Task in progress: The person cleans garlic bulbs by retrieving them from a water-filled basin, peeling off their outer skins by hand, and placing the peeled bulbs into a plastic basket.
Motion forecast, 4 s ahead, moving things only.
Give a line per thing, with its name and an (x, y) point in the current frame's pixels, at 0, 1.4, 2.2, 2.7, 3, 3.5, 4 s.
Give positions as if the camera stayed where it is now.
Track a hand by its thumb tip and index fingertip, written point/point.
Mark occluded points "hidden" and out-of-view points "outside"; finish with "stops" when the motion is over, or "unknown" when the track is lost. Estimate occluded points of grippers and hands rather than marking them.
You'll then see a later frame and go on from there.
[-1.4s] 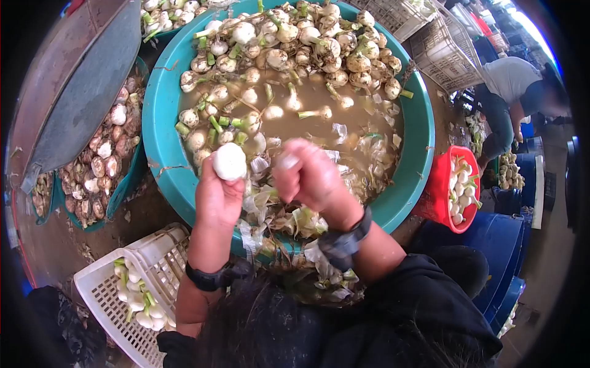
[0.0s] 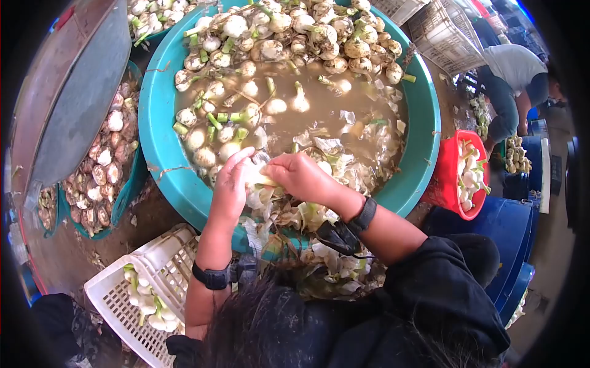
white garlic bulb with stem: (254, 173) (255, 157) (230, 167) (474, 128) hidden hidden hidden
white garlic bulb with stem: (276, 107) (276, 107) (276, 107) (276, 107) (280, 112) (251, 169) (261, 167)
left hand: (243, 156)/(254, 151) (244, 148)/(240, 148) (211, 147)/(221, 155) (210, 148)/(236, 145) (244, 144)/(244, 145) (250, 154)/(257, 157) (262, 177)/(262, 149)
right hand: (269, 174)/(275, 181) (276, 167)/(272, 149) (299, 192)/(304, 184) (397, 79)/(347, 66) (275, 112)/(275, 102) (263, 175)/(268, 178) (274, 145)/(269, 154)

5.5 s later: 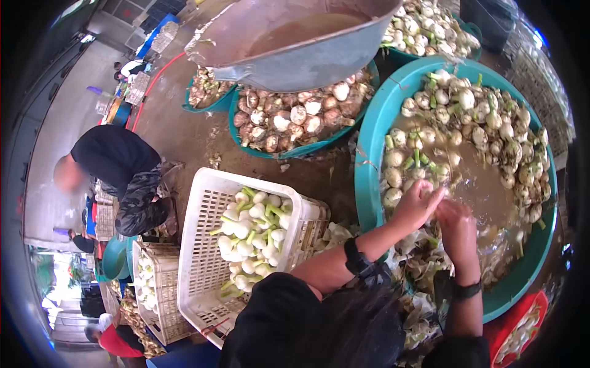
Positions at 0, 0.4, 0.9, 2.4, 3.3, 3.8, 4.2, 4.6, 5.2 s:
white garlic bulb with stem: (433, 194) (435, 216) (434, 213) (419, 184) hidden hidden hidden hidden hidden
white garlic bulb with stem: hidden hidden hidden hidden (431, 204) (431, 212) (444, 208) (394, 170) hidden
left hand: (436, 182)/(428, 173) (441, 212)/(438, 212) (437, 216)/(439, 210) (411, 170)/(420, 177) (439, 186)/(437, 189) (442, 197)/(444, 186) (437, 207)/(445, 201) (385, 160)/(401, 162) (417, 182)/(408, 173)
right hand: (445, 206)/(446, 200) (436, 223)/(436, 229) (433, 229)/(428, 237) (501, 242)/(500, 232) (438, 218)/(436, 212) (444, 214)/(434, 225) (452, 212)/(443, 210) (489, 234)/(488, 226) (433, 202)/(433, 206)

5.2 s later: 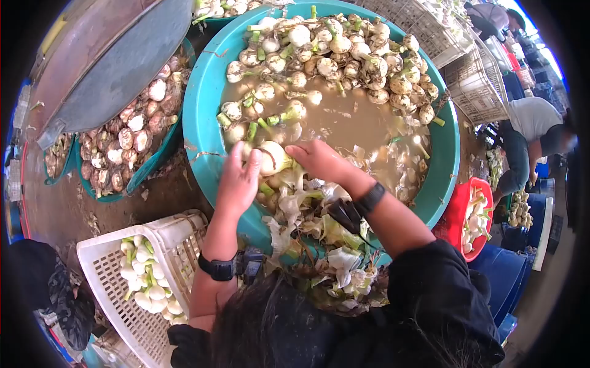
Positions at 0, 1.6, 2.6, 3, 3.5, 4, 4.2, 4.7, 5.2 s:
white garlic bulb with stem: (269, 158) (244, 157) hidden hidden hidden hidden hidden hidden hidden
white garlic bulb with stem: hidden hidden (291, 144) (287, 169) (298, 169) (258, 149) (272, 157) (253, 157) (242, 153)
left hand: (258, 150)/(248, 143) (229, 146)/(246, 143) (243, 139)/(255, 140) (280, 151)/(293, 156) (298, 179)/(306, 154) (239, 140)/(257, 141) (254, 143)/(253, 154) (226, 143)/(232, 144) (219, 150)/(224, 169)
right hand: (291, 158)/(295, 162) (436, 150)/(425, 136) (301, 148)/(304, 153) (301, 175)/(304, 180) (314, 155)/(304, 158) (417, 154)/(406, 143) (354, 157)/(359, 148) (349, 150)/(345, 163) (266, 172)/(273, 168)

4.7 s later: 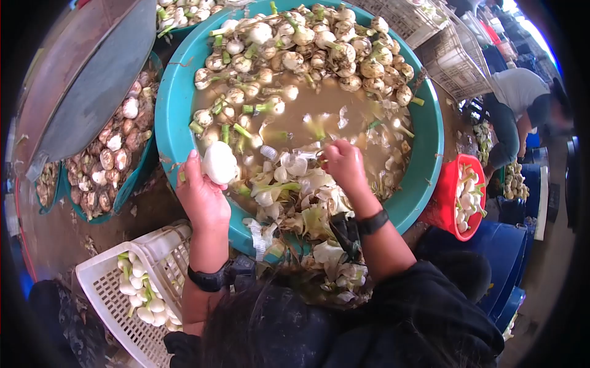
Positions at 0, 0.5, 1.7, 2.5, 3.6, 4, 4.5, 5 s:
white garlic bulb with stem: (219, 162) (206, 161) hidden hidden hidden hidden hidden hidden
white garlic bulb with stem: hidden hidden (227, 169) (259, 172) (206, 167) (261, 160) (418, 245) hidden
small garlic bulb with stem: (396, 123) (396, 123) (396, 123) (396, 123) (396, 123) (388, 129) (412, 188) (471, 186)
left hand: (191, 152)/(199, 152) (184, 161)/(191, 179) (222, 150)/(225, 148) (257, 178)/(263, 149) (194, 151)/(205, 152) (251, 129)/(256, 129) (439, 264)/(444, 212) outside
right hand: (320, 142)/(318, 156) (230, 176)/(238, 171) (241, 151)/(244, 127) (268, 158)/(264, 161) (384, 135)/(383, 120) (407, 140)/(408, 137) (421, 207)/(407, 205) (472, 176)/(468, 171)

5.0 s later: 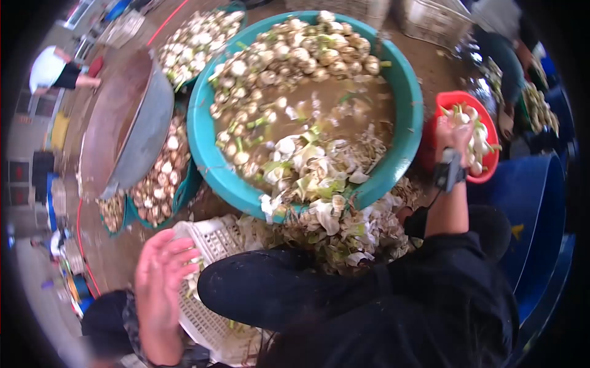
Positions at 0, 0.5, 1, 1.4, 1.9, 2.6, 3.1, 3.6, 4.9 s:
white garlic bulb with stem: hidden (247, 169) (267, 173) (286, 197) (257, 199) (248, 208) (168, 290) hidden hidden
white garlic bulb with stem: hidden (245, 159) (245, 159) (245, 159) (245, 159) (245, 159) (245, 159) (264, 179) (299, 193)
left hand: (157, 246)/(172, 226) (206, 182)/(214, 183) (260, 162)/(262, 162) (299, 196)/(294, 176) (238, 202)/(250, 197) (230, 205)/(236, 201) (156, 276)/(146, 280) (245, 185)/(242, 190) (296, 201)/(296, 192)
right hand: (452, 108)/(446, 105) (249, 172)/(257, 171) (279, 177)/(284, 179) (296, 188)/(301, 189) (350, 183)/(338, 184) (323, 175)/(329, 179) (253, 170)/(254, 166) (269, 185)/(267, 180) (311, 174)/(308, 182)

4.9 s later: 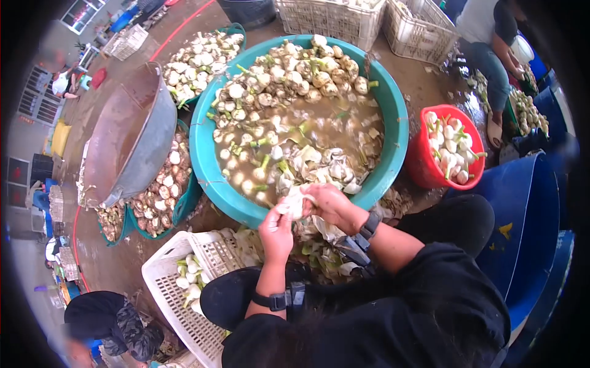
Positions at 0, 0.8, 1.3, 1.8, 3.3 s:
white garlic bulb with stem: (293, 204) (282, 202) (274, 206) (359, 166) hidden
left hand: (290, 209)/(289, 201) (294, 214)/(293, 215) (262, 205)/(261, 209) (279, 205)/(271, 196) (262, 198)/(255, 193)
right hand: (303, 185)/(300, 193) (299, 200)/(301, 203) (290, 206)/(289, 204) (397, 142)/(397, 145) (410, 128)/(405, 128)

